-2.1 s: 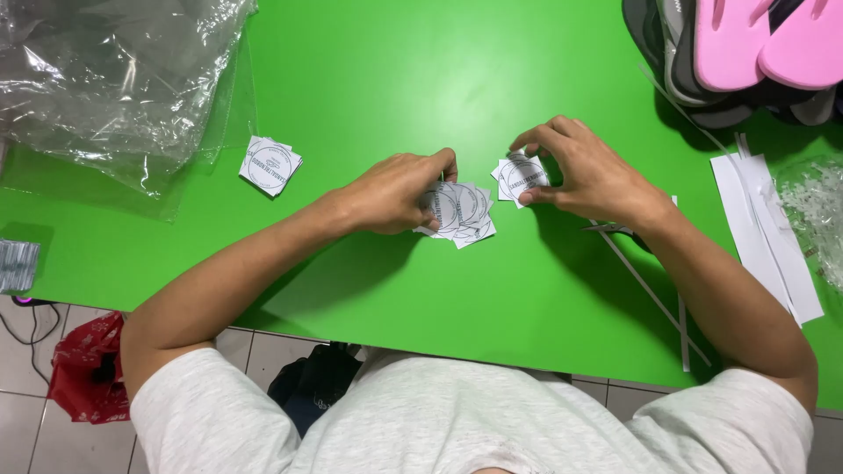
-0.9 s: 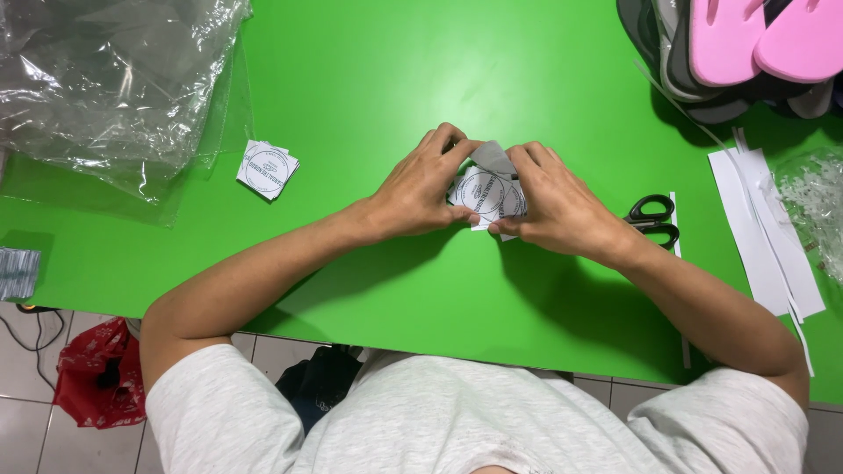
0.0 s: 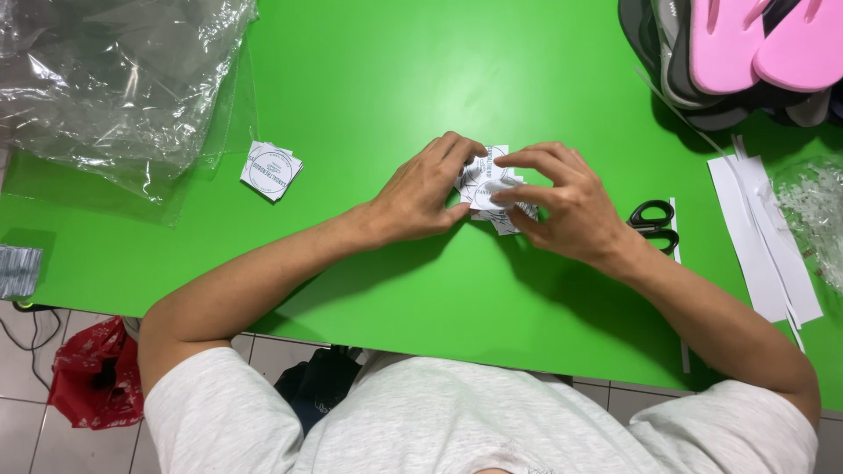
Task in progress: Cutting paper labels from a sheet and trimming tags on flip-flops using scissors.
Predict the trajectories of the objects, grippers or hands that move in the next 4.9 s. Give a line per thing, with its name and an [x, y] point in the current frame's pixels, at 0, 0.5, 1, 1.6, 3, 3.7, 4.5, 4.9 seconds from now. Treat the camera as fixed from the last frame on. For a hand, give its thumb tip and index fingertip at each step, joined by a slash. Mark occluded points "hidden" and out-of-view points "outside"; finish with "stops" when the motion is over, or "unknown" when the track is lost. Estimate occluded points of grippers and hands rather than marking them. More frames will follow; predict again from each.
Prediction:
large stack of paper labels: [493, 191] [492, 199] [496, 213] [496, 206] [513, 169] [499, 163] stops
left hand: [465, 205]/[483, 157] [473, 232]/[491, 148] [468, 217]/[494, 137] [483, 236]/[497, 139] [470, 159]/[484, 132] [477, 184]/[499, 127] [466, 174]/[489, 114] [471, 171]/[486, 110]
right hand: [512, 201]/[500, 202] [494, 218]/[490, 159] [504, 278]/[486, 162] [502, 237]/[495, 175] [522, 170]/[523, 158] [511, 169]/[507, 154] [501, 174]/[488, 142] [505, 169]/[497, 136]

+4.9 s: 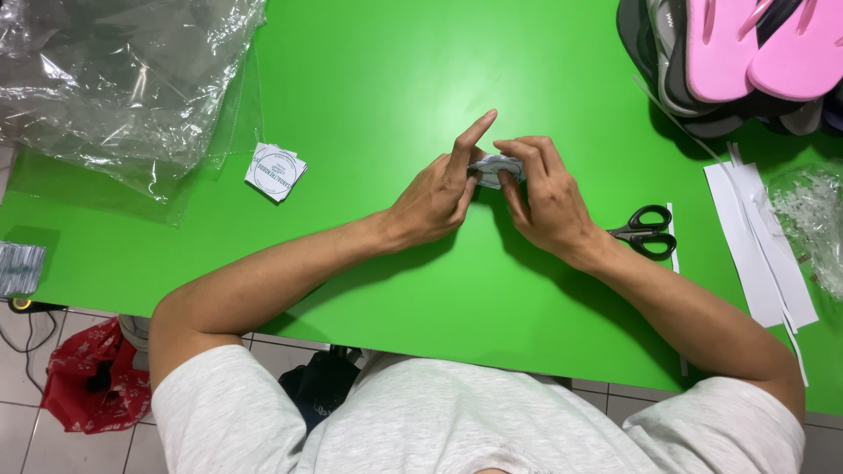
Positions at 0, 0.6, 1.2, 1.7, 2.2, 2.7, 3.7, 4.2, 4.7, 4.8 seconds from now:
left hand: [473, 174]/[489, 114] [470, 184]/[483, 114] [477, 165]/[481, 118] [479, 171]/[493, 147] [477, 173]/[491, 169] [479, 169]/[494, 157] [480, 173]/[492, 165] [478, 181]/[491, 145] [485, 173]/[492, 162] [482, 171]/[491, 163]
right hand: [507, 172]/[499, 140] [519, 168]/[498, 149] [517, 168]/[505, 134] [509, 169]/[503, 134] [500, 176]/[496, 134] [508, 168]/[497, 131] [501, 174]/[497, 156] [511, 168]/[496, 154] [509, 169]/[502, 160] [507, 168]/[509, 146]

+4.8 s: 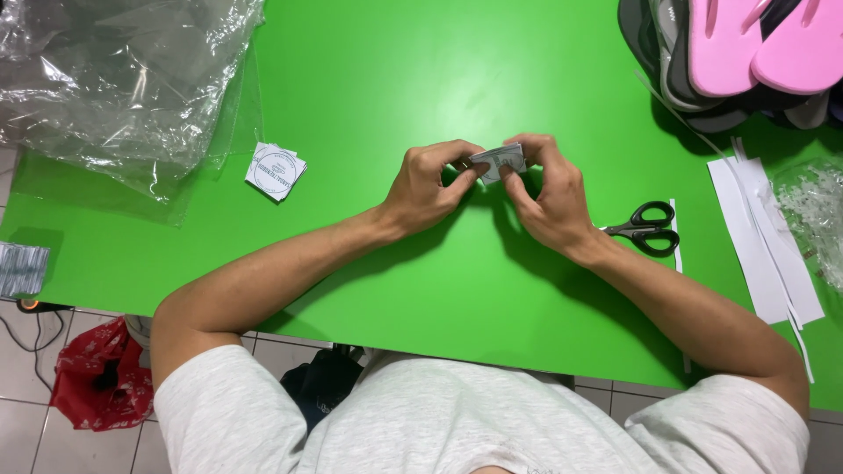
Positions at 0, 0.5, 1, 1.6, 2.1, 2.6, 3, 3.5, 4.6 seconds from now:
large stack of paper labels: [498, 162] [489, 171] [492, 168] [503, 184] [499, 186] [494, 193] [494, 194] [468, 212] [262, 167]
small stack of paper labels: [275, 171] [275, 171] [275, 171] [275, 171] [275, 171] [275, 171] [275, 171] [275, 171] [257, 178]
left hand: [481, 169]/[491, 160] [481, 173]/[488, 166] [476, 175]/[479, 170] [494, 185]/[496, 190] [503, 181]/[506, 179] [503, 181]/[506, 181] [506, 192]/[511, 188] [475, 210]/[482, 197] [264, 204]/[249, 187]
right hand: [507, 165]/[509, 143] [518, 169]/[495, 153] [515, 165]/[497, 143] [513, 177]/[507, 161] [480, 205]/[503, 144] [478, 210]/[496, 155] [477, 211]/[495, 156] [484, 204]/[477, 189] [281, 181]/[262, 132]

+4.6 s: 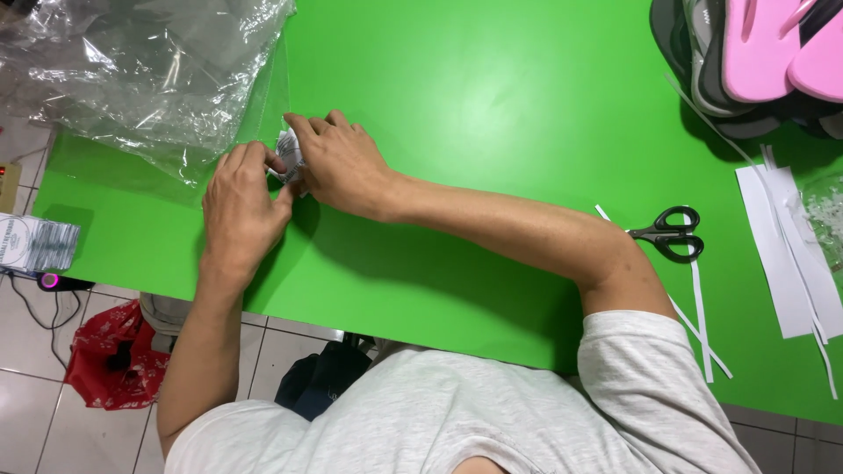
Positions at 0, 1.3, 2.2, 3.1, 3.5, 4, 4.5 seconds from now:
large stack of paper labels: [290, 154] [531, 176] [538, 158] [534, 161] [525, 162] [532, 170] [534, 178]
left hand: [290, 191]/[276, 174] [484, 200]/[526, 118] [508, 188]/[533, 119] [515, 173]/[513, 166] [510, 172]/[509, 165] [515, 184]/[515, 162] [527, 181]/[526, 173]
right hand: [306, 169]/[291, 120] [525, 180]/[527, 144] [542, 160]/[529, 140] [521, 181]/[533, 148] [537, 165]/[522, 148] [535, 167]/[525, 154] [519, 202]/[531, 145]

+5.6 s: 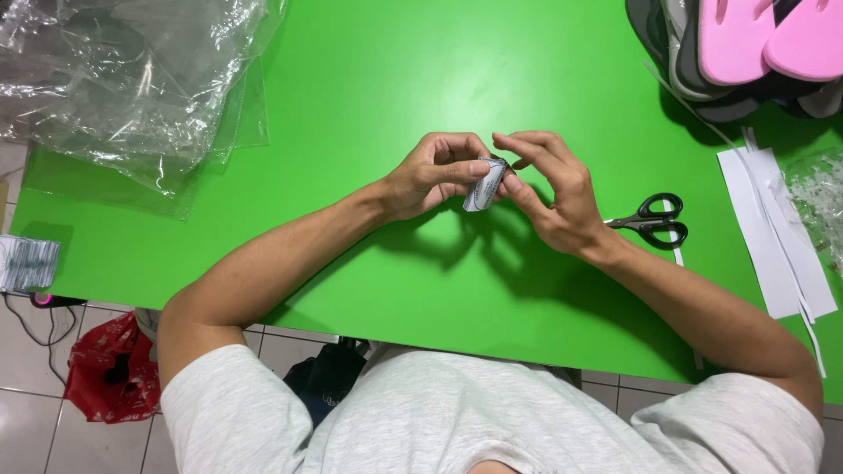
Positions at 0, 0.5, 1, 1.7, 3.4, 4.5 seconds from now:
large stack of paper labels: [485, 184] [489, 191] [386, 162] [276, 188] stops
black-handled scissors: [645, 221] [645, 221] [645, 221] [645, 221] [645, 221] [610, 182]
pink flip-flop: [734, 37] [734, 37] [734, 37] [734, 37] [589, 73] [415, 193]
pink flip-flop with round sticker: [809, 37] [809, 37] [809, 37] [809, 37] [652, 112] [491, 188]
left hand: [493, 168]/[496, 171] [493, 210]/[496, 176] [372, 157]/[347, 125] [294, 117]/[275, 66] [478, 161]/[456, 79] [468, 217]/[479, 172]
right hand: [509, 174]/[498, 140] [505, 191]/[508, 177] [408, 166]/[407, 143] [364, 130]/[353, 89] outside/[681, 58] [606, 186]/[621, 176]

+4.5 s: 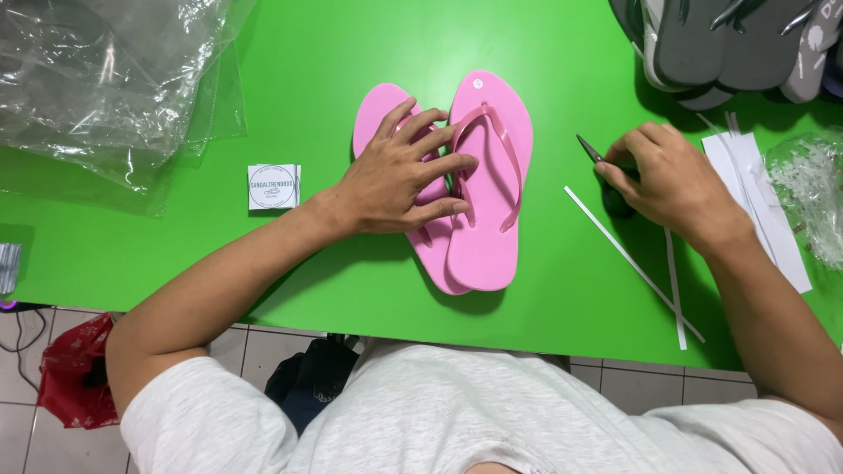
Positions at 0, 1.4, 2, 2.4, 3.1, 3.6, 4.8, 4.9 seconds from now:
black-handled scissors: [607, 172] [545, 154] [626, 140] stops
pink flip-flop: [410, 187] [411, 187] [414, 194] [430, 186] [446, 138] [452, 120] [454, 123] [460, 141]
pink flip-flop with round sticker: [489, 180] [487, 181] [486, 197] [551, 171] [559, 169] stops
left hand: [465, 211]/[475, 164] [466, 211]/[483, 153] [465, 227]/[497, 161] [443, 164]/[407, 67] [401, 96]/[404, 61] [423, 117]/[445, 116] [411, 112]/[429, 125] [425, 124]/[444, 139]
right hand: [600, 175]/[614, 165] [522, 204]/[537, 147] [498, 221]/[531, 144] [576, 152]/[571, 122] [457, 224]/[436, 201] [450, 297]/[439, 294] [483, 188]/[469, 178] [470, 211]/[454, 196]

